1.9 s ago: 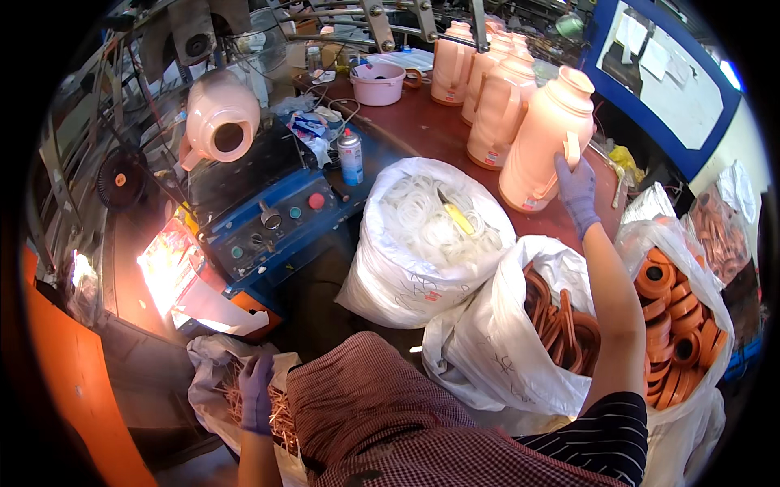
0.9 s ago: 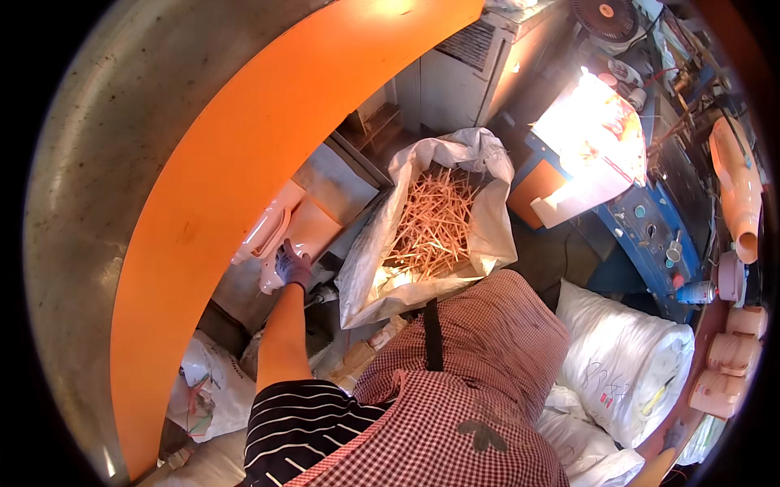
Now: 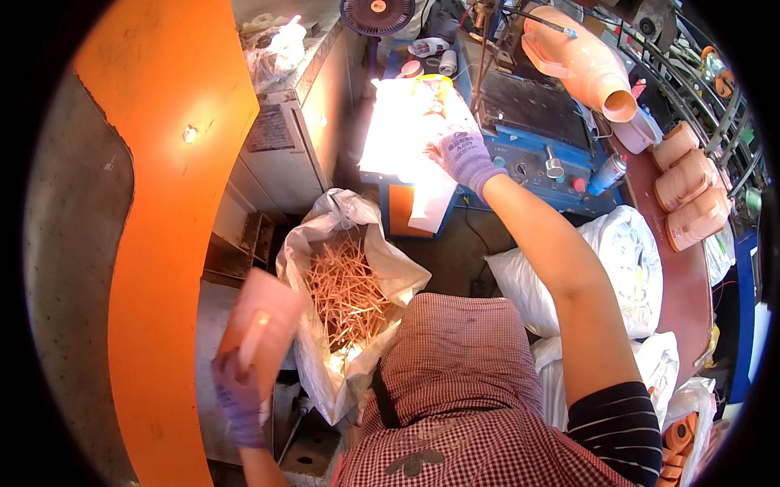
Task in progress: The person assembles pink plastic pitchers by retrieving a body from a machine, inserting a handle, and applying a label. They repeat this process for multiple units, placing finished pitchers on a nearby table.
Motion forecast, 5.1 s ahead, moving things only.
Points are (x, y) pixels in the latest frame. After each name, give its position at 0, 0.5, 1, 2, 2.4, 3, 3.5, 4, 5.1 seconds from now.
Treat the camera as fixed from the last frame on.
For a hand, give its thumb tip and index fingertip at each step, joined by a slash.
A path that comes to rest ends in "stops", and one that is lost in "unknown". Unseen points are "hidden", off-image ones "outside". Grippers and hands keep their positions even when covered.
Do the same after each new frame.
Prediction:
pink plastic pitcher: (258, 335) (414, 310) (414, 304) (435, 310) (435, 303) (419, 315) (493, 369) (440, 329) (493, 314)
thin pink plastic strip: hidden hidden hidden (351, 387) (319, 336) (270, 235) (477, 355) (395, 266) hidden
left hand: (248, 369)/(236, 351) (409, 349)/(411, 321) (415, 340)/(411, 312) (433, 346)/(430, 318) (420, 346)/(421, 318) (302, 268)/(324, 234) (474, 420)/(520, 288) (416, 349)/(345, 224) (509, 339)/(485, 273)
right hand: (434, 152)/(434, 145) (434, 161)/(434, 154) (428, 157)/(432, 152) (483, 284)/(485, 283) (479, 287)/(475, 272) (511, 359)/(503, 338) (477, 407)/(473, 383) (586, 279)/(586, 264) (527, 296)/(529, 262)

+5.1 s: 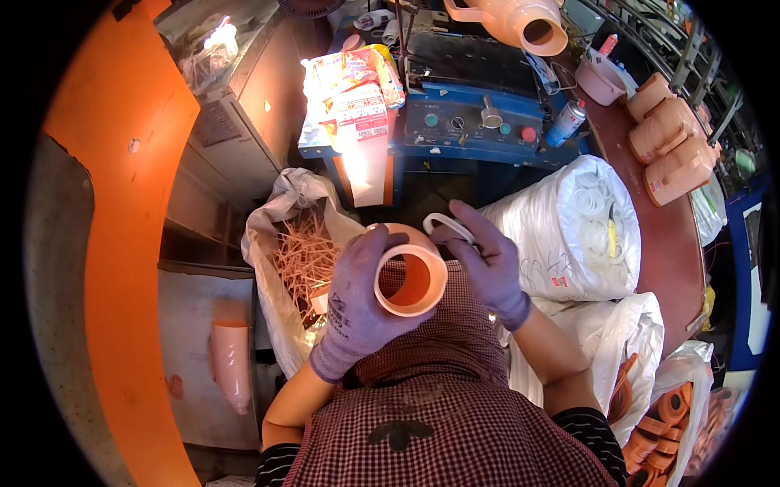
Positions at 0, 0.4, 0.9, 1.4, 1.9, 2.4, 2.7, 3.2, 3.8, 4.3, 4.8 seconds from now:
pink plastic pitcher: (518, 18) (518, 18) (518, 18) (518, 18) (518, 18) (529, 15) (593, 172) (546, 317) (549, 319) (546, 321) (536, 305)
pink plastic pitcher: (402, 270) (399, 263) (411, 276) (408, 272) (397, 256) (364, 253) (373, 72) (530, 14) outside (509, 2) (510, 9)
white plastic ring: (448, 228) (490, 262) hidden hidden hidden hidden hidden hidden hidden hidden hidden
left hand: (428, 298)/(385, 228) (430, 289)/(388, 229) (459, 311)/(443, 254) (457, 314)/(436, 247) (419, 283)/(380, 216) (333, 277)/(242, 174) (341, 136)/(134, 56) (546, 80)/(557, 47) (508, 46)/(540, 28) (510, 44)/(539, 27) (550, 274)/(586, 216)
right hand: (450, 251)/(449, 214) (463, 306)/(456, 261) (443, 317)/(431, 303) (443, 308)/(436, 298) (471, 190)/(455, 155) (532, 89)/(526, 67) (609, 285)/(611, 253) (567, 295)/(581, 262) (564, 301)/(582, 268) (559, 302)/(581, 270) (621, 299)/(639, 272)

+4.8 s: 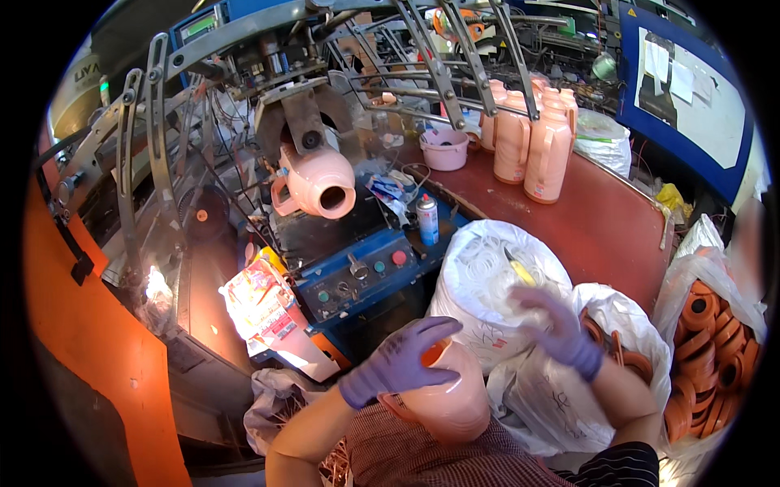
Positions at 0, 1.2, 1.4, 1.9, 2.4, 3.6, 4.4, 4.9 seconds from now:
pink plastic pitcher: (444, 390) (375, 391) (384, 391) (361, 403) (362, 380) (376, 416) (362, 426) (369, 429)
brown round pitcher base: hidden hidden (556, 280) (414, 339) (434, 308) hidden hidden hidden
brown U-shaped handle: hidden hidden hidden hidden hidden (508, 237) (344, 307) (338, 327)
left hand: (441, 362)/(441, 303) (292, 403)/(292, 392) (318, 432)/(323, 414) (306, 448)/(323, 432) (249, 426)/(257, 410) (381, 433)/(339, 379) (330, 432)/(287, 396) (365, 438)/(306, 406)
right hand: (533, 325)/(533, 293) (693, 299)/(703, 287) (570, 287)/(574, 261) (435, 372)/(425, 337) (445, 326)/(442, 312) (537, 293)/(519, 274) (385, 352)/(388, 362) (375, 356)/(381, 366)

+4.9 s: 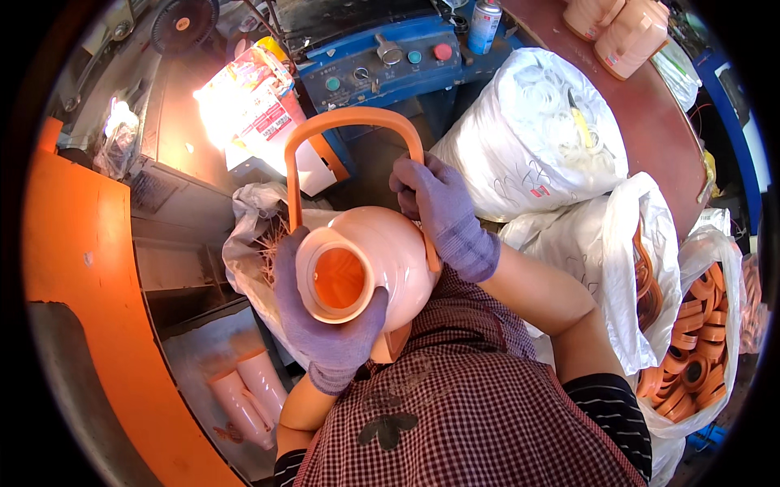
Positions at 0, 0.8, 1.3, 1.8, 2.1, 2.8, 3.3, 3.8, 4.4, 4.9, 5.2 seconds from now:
pink plastic pitcher: (372, 268) (450, 283) (460, 167) (663, 64) (643, 69) (639, 52) stops
pink plastic pitcher: (259, 394) (259, 394) (259, 394) (259, 394) (259, 394) (268, 379) (242, 379) (273, 323) (307, 313) (312, 311) (292, 284)
brown U-shaped handle: (353, 117) (422, 114) (232, 87) hidden hidden hidden hidden hidden hidden hidden hidden
left hand: (374, 291)/(294, 239) (383, 238)/(396, 222) (265, 168)/(336, 153) (342, 214)/(346, 210) (292, 313)/(293, 315) (289, 383)/(260, 387) (266, 387)/(225, 391) (303, 346)/(260, 334) (284, 328)/(269, 331) (285, 321)/(274, 320) (269, 330)/(260, 330)
right hand: (402, 165)/(408, 182) (481, 165)/(468, 173) (498, 257)/(500, 218) (671, 92)/(671, 100) (637, 60)/(641, 69) (645, 85)/(646, 96) (312, 116)/(297, 104) (340, 179)/(329, 169) (369, 250)/(369, 244) (581, 91)/(584, 83) (634, 83)/(635, 67)

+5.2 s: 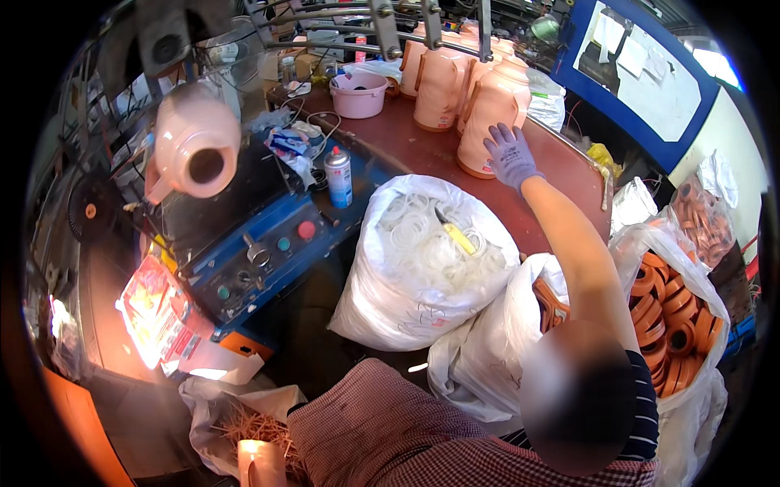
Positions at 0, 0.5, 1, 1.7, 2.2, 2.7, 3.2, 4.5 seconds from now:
pink plastic pitcher: (495, 119) (532, 130) (532, 130) (532, 130) (533, 140) (534, 142) (531, 136) (531, 136)
pink plastic pitcher: (261, 465) (224, 436) (236, 429) (306, 424) (335, 390) (341, 390) (306, 404) outside
brown round pitcher base: (477, 170) (514, 178) (514, 178) (514, 178) (512, 185) (510, 180) stops
left hand: outside outside (284, 457)/(272, 441) (281, 401)/(269, 389) (279, 380)/(267, 372) (279, 376)/(269, 369) (269, 403)/(259, 392) outside/(199, 471)
right hand: (496, 160)/(491, 142) (517, 192)/(518, 192) (416, 296)/(407, 290) (500, 199)/(503, 192) (529, 133)/(568, 139) (549, 160)/(560, 157) (538, 172)/(537, 177) (282, 406)/(251, 394)

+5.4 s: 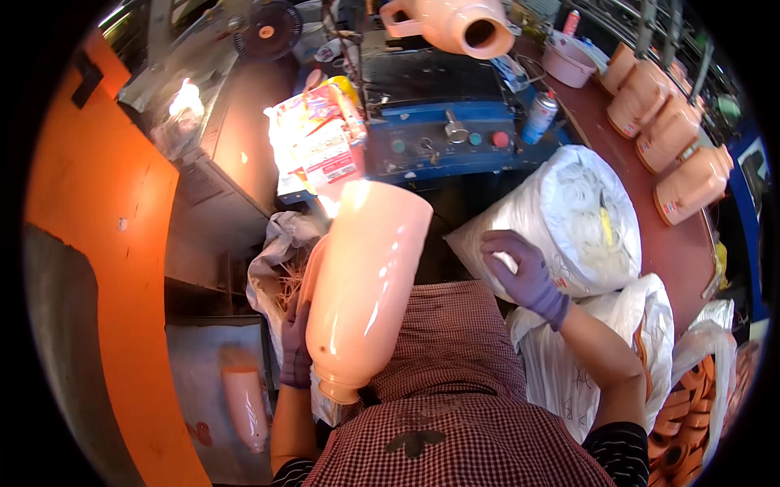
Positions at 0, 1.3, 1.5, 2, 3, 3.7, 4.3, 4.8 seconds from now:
pink plastic pitcher: (363, 286) (355, 307) (362, 312) (373, 317) (370, 312) (323, 296) (382, 369) (304, 302)
small red and white label: hidden hidden (371, 213) (421, 269) (418, 292) hidden hidden hidden
thin pink plastic strip: hidden hidden hidden (305, 403) hidden (246, 248) (344, 361) hidden
left hand: (307, 306)/(310, 292) (354, 351)/(343, 330) (359, 359)/(347, 337) (365, 368)/(355, 346) (345, 371)/(334, 349) (276, 303)/(262, 226) (377, 426)/(397, 287) (276, 316)/(202, 238)
right hand: (484, 260)/(483, 250) (331, 163)/(332, 156) (377, 219)/(377, 213) (428, 266)/(428, 265) (407, 280)/(411, 280) (478, 326)/(467, 307) (380, 406)/(366, 389) (527, 198)/(522, 187)

